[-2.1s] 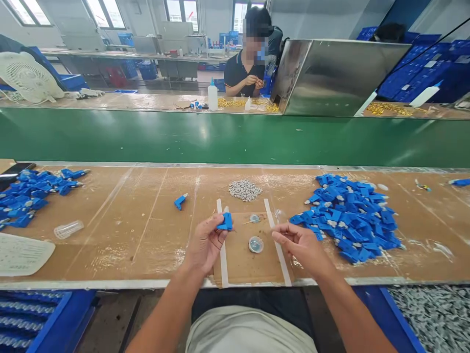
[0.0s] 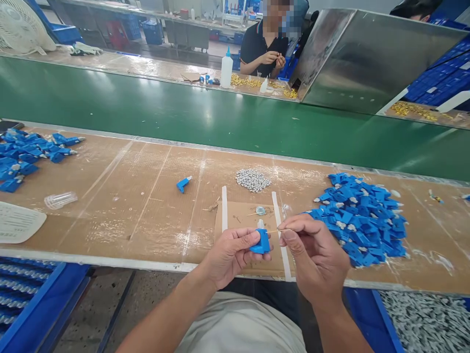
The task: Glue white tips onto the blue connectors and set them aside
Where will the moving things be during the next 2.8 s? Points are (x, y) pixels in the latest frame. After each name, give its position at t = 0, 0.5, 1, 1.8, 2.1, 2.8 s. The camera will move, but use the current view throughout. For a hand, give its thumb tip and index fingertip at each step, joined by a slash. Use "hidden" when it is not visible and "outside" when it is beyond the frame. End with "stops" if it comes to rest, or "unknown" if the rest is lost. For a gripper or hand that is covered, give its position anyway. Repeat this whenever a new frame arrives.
blue plastic connector: (260, 240) (257, 241) (251, 243) (228, 236) stops
thin wooden glue stick: (275, 230) (270, 235) (287, 234) (249, 214) stops
left hand: (262, 233)/(269, 242) (259, 234)/(267, 241) (250, 237)/(262, 240) (227, 232)/(234, 230) stops
right hand: (289, 233)/(287, 232) (280, 234)/(278, 237) (296, 234)/(296, 234) (269, 202)/(267, 204) (242, 177)/(240, 180) (258, 171)/(257, 176)

